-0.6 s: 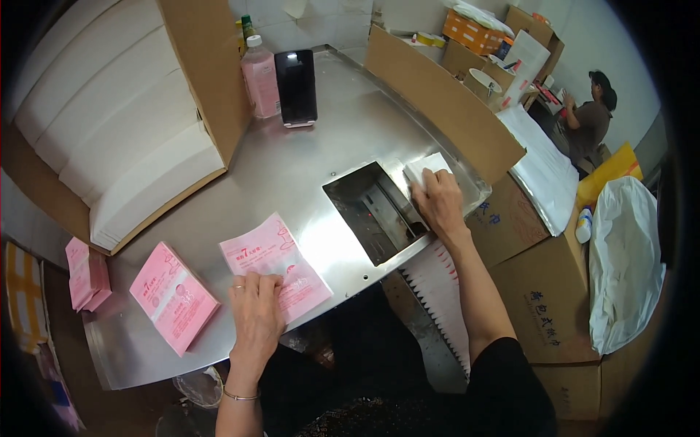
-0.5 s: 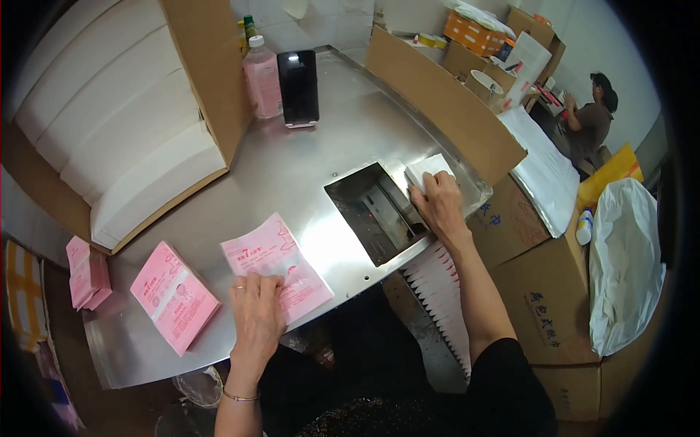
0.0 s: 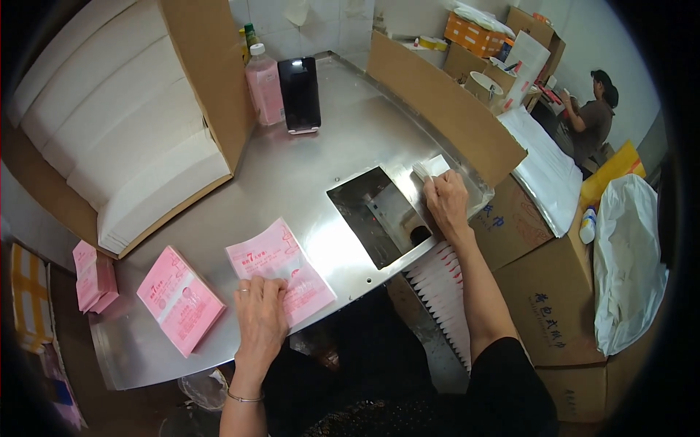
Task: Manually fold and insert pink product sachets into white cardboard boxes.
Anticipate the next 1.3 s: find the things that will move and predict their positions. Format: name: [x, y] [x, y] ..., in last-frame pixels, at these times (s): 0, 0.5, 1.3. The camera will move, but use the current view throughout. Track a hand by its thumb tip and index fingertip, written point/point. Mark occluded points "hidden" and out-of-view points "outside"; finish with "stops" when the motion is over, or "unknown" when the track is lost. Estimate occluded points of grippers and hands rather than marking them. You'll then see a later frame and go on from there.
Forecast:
thin stack of pink sachets: [281, 273] [290, 271] [296, 272]
left hand: [281, 293]/[282, 286] [293, 292]/[293, 286] [310, 295]/[283, 262]
right hand: [428, 181]/[432, 187] [439, 181]/[439, 164] [400, 201]/[402, 198]

